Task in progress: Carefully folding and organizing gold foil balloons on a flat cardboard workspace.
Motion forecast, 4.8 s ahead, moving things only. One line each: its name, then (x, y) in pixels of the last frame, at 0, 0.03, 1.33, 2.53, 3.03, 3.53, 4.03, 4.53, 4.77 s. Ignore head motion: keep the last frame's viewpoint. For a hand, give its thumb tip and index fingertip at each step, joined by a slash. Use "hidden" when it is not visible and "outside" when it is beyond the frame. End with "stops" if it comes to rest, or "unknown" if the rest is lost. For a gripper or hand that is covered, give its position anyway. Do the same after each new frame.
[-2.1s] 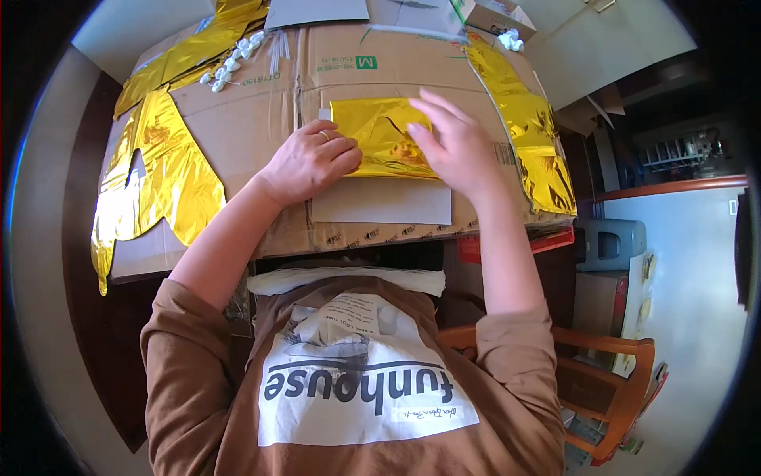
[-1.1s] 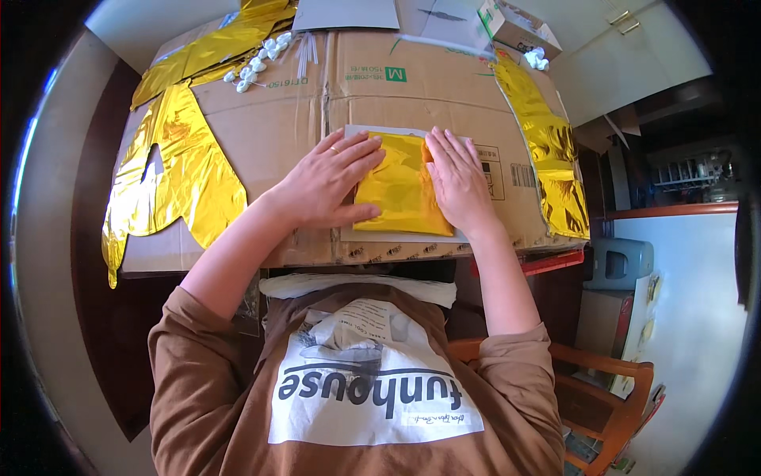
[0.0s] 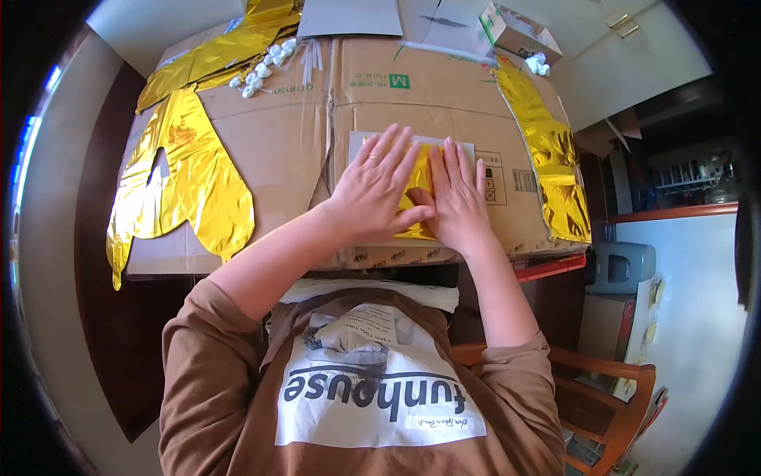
folded gold foil balloon bundle: (411, 188) (413, 188) (416, 189) (398, 218) (407, 239) (449, 283) (440, 242) stops
white backing card: (411, 190) (411, 190) (411, 190) (400, 218) (408, 235) (445, 279) (440, 240) stops
clear plastic bag with warning text: hidden hidden (441, 33) (422, 115) (420, 124) (422, 153) (421, 153) (423, 161) (430, 160)
left hand: (427, 210)/(410, 138) (424, 212)/(405, 140) (408, 210)/(394, 162) (373, 93)/(371, 85) (375, 124)/(378, 116) (388, 164)/(385, 157) (375, 190)/(378, 186) (382, 210)/(389, 202) (377, 221)/(399, 203)
right hand: (413, 192)/(438, 148) (413, 192)/(438, 148) (446, 44)/(460, 49) (422, 197)/(454, 156) (450, 287)/(446, 271) (483, 307)/(476, 295) (470, 269)/(465, 259) (455, 270)/(448, 263) (458, 270)/(450, 260)

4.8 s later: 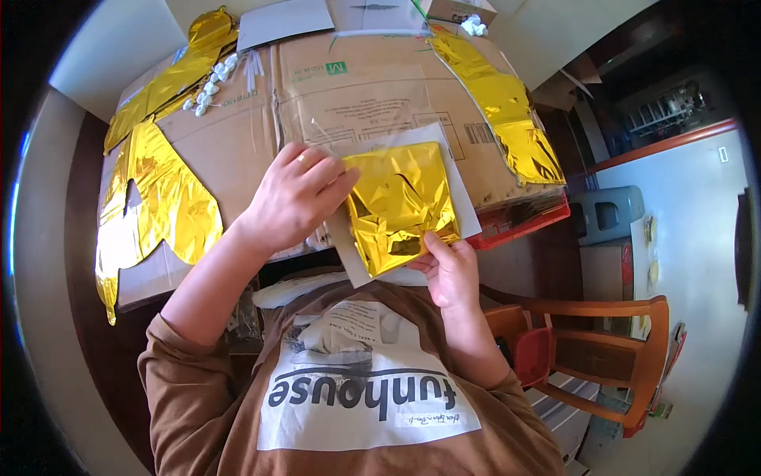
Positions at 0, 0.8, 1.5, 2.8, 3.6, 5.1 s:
folded gold foil balloon bundle: (401, 205) (342, 270) (334, 264) (362, 177) (361, 185) (354, 172)
white backing card: (402, 203) (349, 267) (337, 267) (361, 179) (363, 183) (353, 172)
clear plastic bag with warning text: (371, 125) (346, 261) (336, 259) (362, 181) (364, 186) (356, 175)
left hand: (334, 194)/(350, 172) (314, 302)/(325, 276) (301, 341)/(261, 256) (331, 255)/(303, 208) (333, 254)/(316, 190) (352, 235)/(353, 221)
right hand: (429, 230)/(420, 224) (419, 294)/(408, 267) (417, 301)/(401, 274) (430, 222)/(433, 225) (424, 231)/(428, 232) (386, 113)/(392, 113)

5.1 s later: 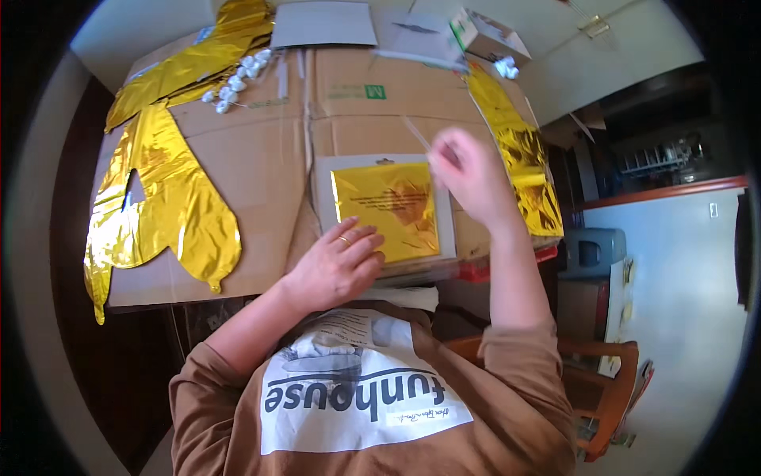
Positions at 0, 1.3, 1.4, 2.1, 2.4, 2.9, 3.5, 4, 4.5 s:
folded gold foil balloon bundle: (386, 212) (388, 202) (391, 201) (388, 192) (389, 192) (394, 200) (390, 206) (391, 205) (388, 217)
white backing card: (386, 212) (391, 203) (394, 201) (393, 194) (394, 194) (400, 202) (392, 204) (393, 203) (389, 216)
clear plastic bag with warning text: (386, 214) (388, 204) (390, 201) (390, 195) (392, 195) (400, 204) (393, 206) (393, 205) (389, 218)
thin adhesive liner strip: hidden hidden hidden hidden hidden (438, 282) (188, 357) (192, 362) hidden
left hand: (372, 271)/(377, 259) (371, 255)/(380, 248) (397, 263)/(410, 255) (414, 252)/(439, 246) (415, 253)/(439, 247) (432, 278)/(448, 259) (189, 354)/(184, 352) (229, 342)/(223, 328) (334, 287)/(346, 266)
right hand: (427, 157)/(432, 158) (441, 244)/(449, 229) (453, 256)/(460, 242) (450, 283)/(458, 280) (454, 264)/(462, 258) (444, 289)/(456, 286) (437, 263)/(437, 243) (451, 279)/(455, 250) (440, 272)/(439, 255)

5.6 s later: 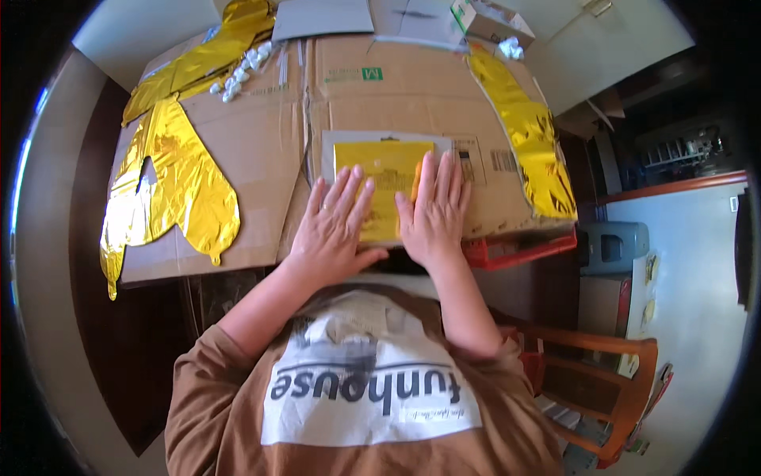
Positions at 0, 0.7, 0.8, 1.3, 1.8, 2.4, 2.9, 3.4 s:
folded gold foil balloon bundle: (384, 189) (508, 172) (488, 191) hidden hidden hidden hidden hidden
white backing card: (388, 187) (506, 168) (487, 190) hidden hidden hidden hidden hidden
clear plastic bag with warning text: (388, 187) (506, 169) (487, 190) hidden hidden hidden hidden hidden
thin adhesive liner strip: hidden hidden (291, 267) (203, 278) (144, 285) stops
gold letter A foil balloon: (167, 181) (167, 181) (167, 181) (167, 181) (167, 181) (168, 177) (141, 176) (52, 314)
left hand: (380, 254)/(369, 183) (348, 265)/(368, 238) (324, 301)/(336, 278) (212, 333)/(210, 332) (209, 237)/(190, 227) (222, 211)/(213, 207) (86, 219)/(89, 213) unknown
right hand: (399, 192)/(433, 152) (541, 161)/(544, 165) (528, 172)/(520, 161) (546, 251)/(543, 246) (473, 243)/(478, 240) (246, 205)/(251, 199) (242, 206)/(204, 171) (224, 207)/(203, 178)

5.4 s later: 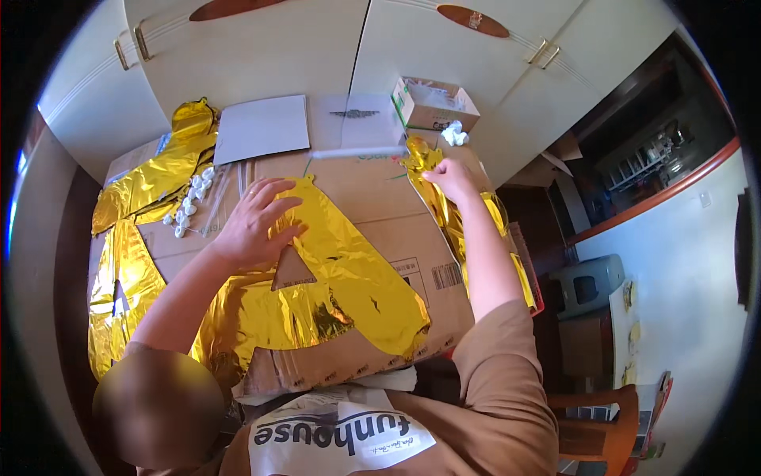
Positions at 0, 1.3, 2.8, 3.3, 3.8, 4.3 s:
gold letter A foil balloon: (319, 280) (231, 302) stops
gold letter I foil balloon: (449, 214) (527, 231) (241, 236) stops
gold letter L foil balloon: (160, 173) (160, 173) (153, 180) (154, 181) (153, 181) (141, 155)
left hand: (292, 230)/(297, 201) (396, 204)/(383, 178) (201, 134)/(198, 138) (207, 153)/(206, 151) (203, 141)/(199, 145) (128, 122)/(128, 122)
right hand: (426, 174)/(439, 176) (566, 155)/(563, 145) (226, 136)/(227, 136) (223, 142)/(225, 141) (211, 130)/(213, 125) (191, 168)/(198, 146)

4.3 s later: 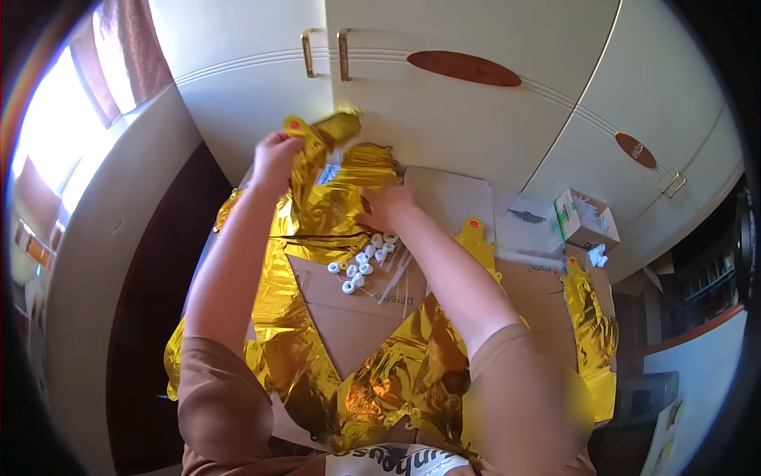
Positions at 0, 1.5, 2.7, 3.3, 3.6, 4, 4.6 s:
gold letter L foil balloon: (297, 173) (557, 442) (487, 399) (486, 411) (486, 419) (485, 419) (477, 417)
left hand: (296, 134)/(295, 133) (476, 245)/(488, 238) (427, 389)/(449, 365) (431, 398)/(449, 375) (447, 410)/(465, 387) (449, 416)/(464, 391) (427, 373)/(428, 342)
right hand: (359, 214)/(368, 192) (586, 432)/(593, 426) (489, 443)/(476, 449) (506, 451)/(499, 452) (509, 440)/(510, 430) (505, 439)/(510, 430) (508, 434)/(516, 423)

